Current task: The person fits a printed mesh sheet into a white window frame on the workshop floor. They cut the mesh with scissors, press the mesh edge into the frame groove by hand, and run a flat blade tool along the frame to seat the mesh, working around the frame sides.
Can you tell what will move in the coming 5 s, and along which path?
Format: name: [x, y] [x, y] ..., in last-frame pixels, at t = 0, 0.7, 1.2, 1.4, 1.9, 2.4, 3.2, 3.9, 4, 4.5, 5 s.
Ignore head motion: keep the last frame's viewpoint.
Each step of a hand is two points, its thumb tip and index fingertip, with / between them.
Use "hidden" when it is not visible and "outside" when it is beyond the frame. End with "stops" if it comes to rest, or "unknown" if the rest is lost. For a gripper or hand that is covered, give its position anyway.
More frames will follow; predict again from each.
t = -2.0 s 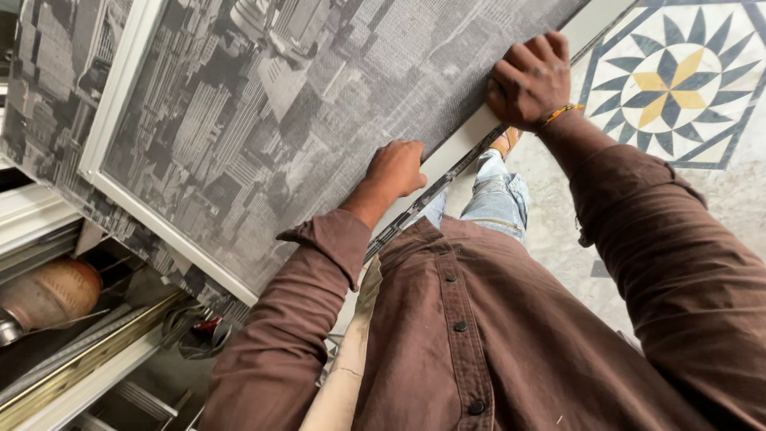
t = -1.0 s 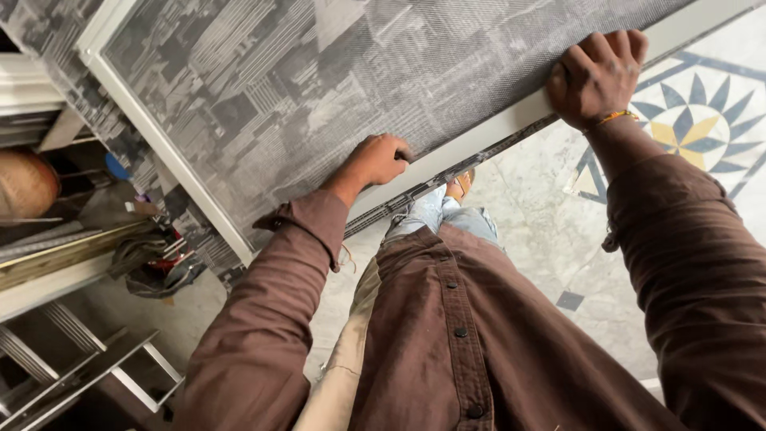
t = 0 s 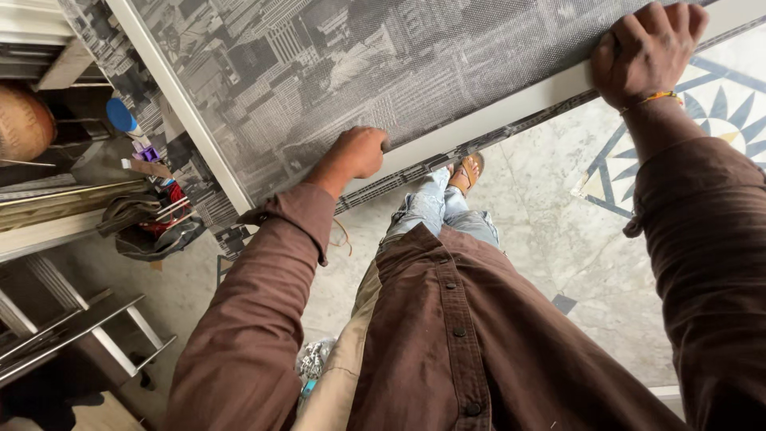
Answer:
left hand: [378, 150]/[385, 145] [379, 164]/[377, 145] [380, 156]/[379, 146] [376, 150]/[381, 142] [356, 161]/[366, 153] [350, 173]/[358, 164] [320, 187]/[327, 179] [299, 193]/[307, 187] [298, 194]/[307, 187] [285, 199]/[293, 191] [280, 202]/[295, 188]
right hand: [620, 51]/[619, 46] [483, 108]/[488, 99] [381, 138]/[396, 143] [390, 141]/[401, 142] [393, 140]/[402, 143] [396, 138]/[409, 144] [413, 136]/[422, 143] [421, 135]/[428, 139] stops

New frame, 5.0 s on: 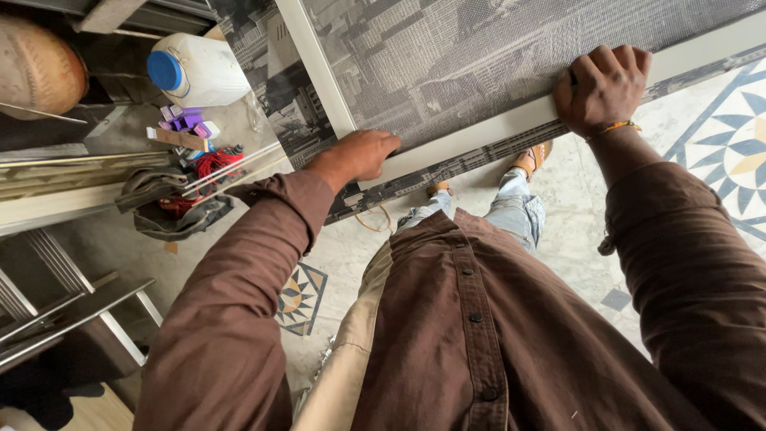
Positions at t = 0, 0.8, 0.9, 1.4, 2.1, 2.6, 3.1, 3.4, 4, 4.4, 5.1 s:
scissors with brass handles: hidden hidden hidden hidden outside outside outside outside outside [596, 231] [467, 218]
flat steel blade tool (try square): hidden hidden hidden hidden outside outside outside outside outside [578, 151] [494, 218]
left hand: [377, 162]/[395, 146] [370, 159]/[382, 155] [369, 158]/[378, 155] [356, 171]/[368, 154] [463, 177]/[425, 142] [583, 256]/[536, 242] [615, 245]/[580, 238] [606, 238]/[576, 232] outside/[728, 5] [568, 183]/[577, 160] [481, 222]/[484, 217]
right hand: [576, 81]/[583, 86] [555, 79]/[569, 82] [552, 80]/[567, 79] [537, 92]/[552, 85] outside outside outside outside outside [628, 181]/[592, 175] [521, 179]/[481, 168]

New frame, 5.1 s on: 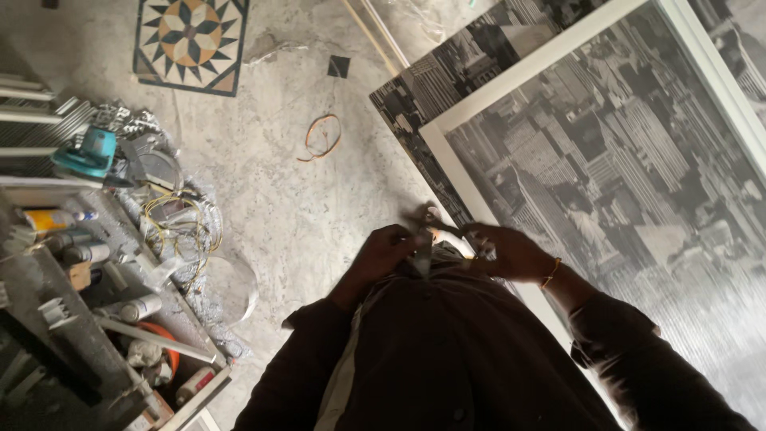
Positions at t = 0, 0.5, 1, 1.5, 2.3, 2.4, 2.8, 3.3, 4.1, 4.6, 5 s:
scissors with brass handles: [445, 230] [471, 150] [466, 148] [478, 143] [638, 227] stops
flat steel blade tool (try square): [421, 251] [386, 253] [386, 247] [385, 248] [390, 229] [394, 206] [508, 169] [566, 174] [485, 154] [474, 155] [484, 168]
left hand: [419, 242]/[417, 244] [357, 238]/[366, 250] [361, 231]/[369, 242] [360, 235]/[370, 238] [396, 245]/[388, 238] [406, 232]/[400, 220] [490, 231]/[515, 186] [464, 125]/[471, 105] [481, 132]/[498, 95] stops
right hand: [466, 262]/[462, 230] [476, 183]/[487, 151] [477, 181]/[485, 144] [489, 163]/[493, 144] [654, 249]/[664, 250] [654, 245]/[655, 246] [518, 200]/[492, 180] [576, 200]/[574, 174] [500, 140]/[501, 149] [483, 143]/[486, 148] [503, 161]/[507, 165]

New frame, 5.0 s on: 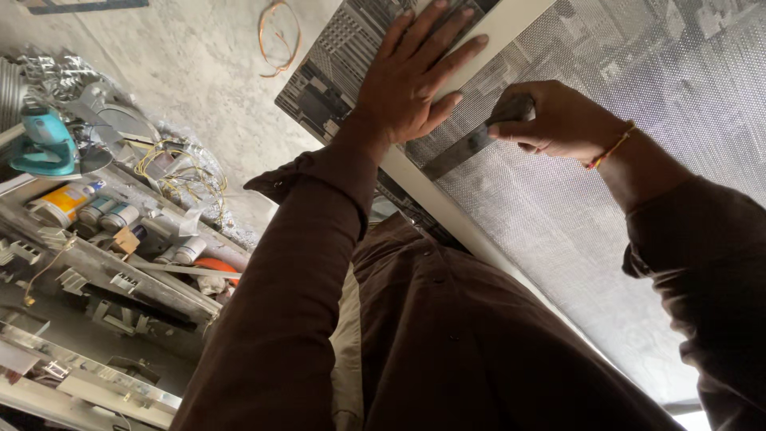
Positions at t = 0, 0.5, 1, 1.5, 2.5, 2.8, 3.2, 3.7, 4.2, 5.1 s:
flat steel blade tool (try square): [474, 141] [480, 158] [483, 207] [464, 166] [446, 181] [431, 181] [467, 174] [462, 143] [465, 133] [452, 125]
left hand: [455, 90]/[478, 41] [456, 87]/[474, 39] [456, 84]/[476, 35] [452, 72]/[460, 20] [459, 73]/[465, 15] [458, 73]/[463, 16] [460, 74]/[467, 15] [463, 79]/[466, 22] stops
right hand: [498, 137]/[505, 136] [496, 163]/[501, 161] [496, 207]/[500, 197] [490, 186]/[483, 175] [464, 202]/[455, 200] [433, 196]/[434, 187] [484, 190]/[482, 183] [484, 149]/[485, 146] [484, 135]/[485, 133] [463, 131]/[464, 128]

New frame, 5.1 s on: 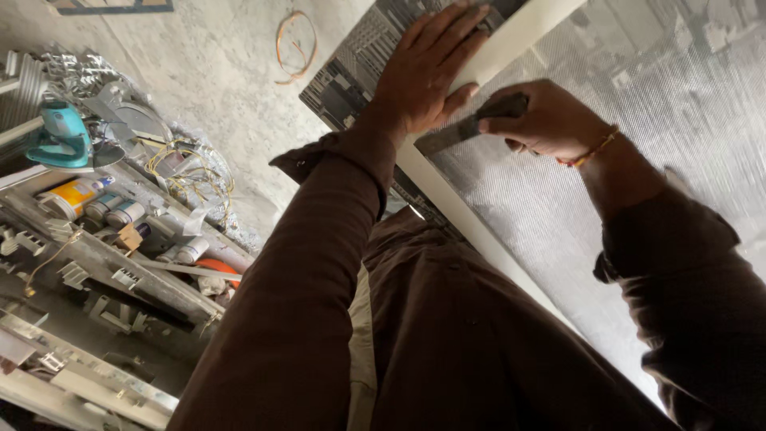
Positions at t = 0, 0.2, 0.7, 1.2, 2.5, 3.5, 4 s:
flat steel blade tool (try square): [467, 127] [452, 137] [528, 182] [519, 190] [535, 204] [571, 236] [562, 238]
left hand: [476, 82]/[483, 29] [470, 83]/[477, 28] [459, 232]/[463, 178] [460, 232]/[451, 183] [483, 245]/[479, 214] [498, 263]/[506, 236] [493, 264]/[499, 234]
right hand: [478, 132]/[479, 130] [468, 142]/[472, 137] [549, 181]/[547, 175] [529, 193]/[531, 191] [550, 211]/[548, 204] [588, 241]/[587, 238] [581, 243]/[580, 238]

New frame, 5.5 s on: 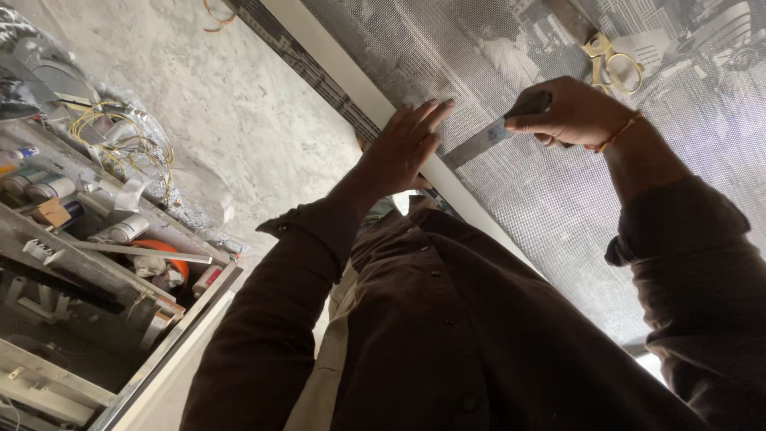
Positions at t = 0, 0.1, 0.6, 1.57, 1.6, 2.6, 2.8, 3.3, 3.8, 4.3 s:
flat steel blade tool (try square): [493, 133] [495, 134] [489, 157] [475, 116] [476, 114] [527, 176] [530, 180] [531, 186] [520, 176] [509, 189]
left hand: [435, 186]/[432, 143] [436, 188]/[432, 146] [434, 185]/[430, 145] [423, 174]/[416, 128] [425, 173]/[417, 128] [466, 211]/[453, 178] [474, 216]/[455, 182] [469, 199]/[456, 180] [464, 214]/[459, 179] [466, 197]/[454, 176]
right hand: [509, 129]/[515, 130] [511, 130]/[516, 133] [500, 160]/[504, 158] [493, 111]/[494, 115] [489, 111]/[491, 115] [543, 173]/[543, 176] [545, 175]/[545, 179] [543, 185]/[546, 192] [545, 180]/[541, 180] [517, 196]/[521, 191]

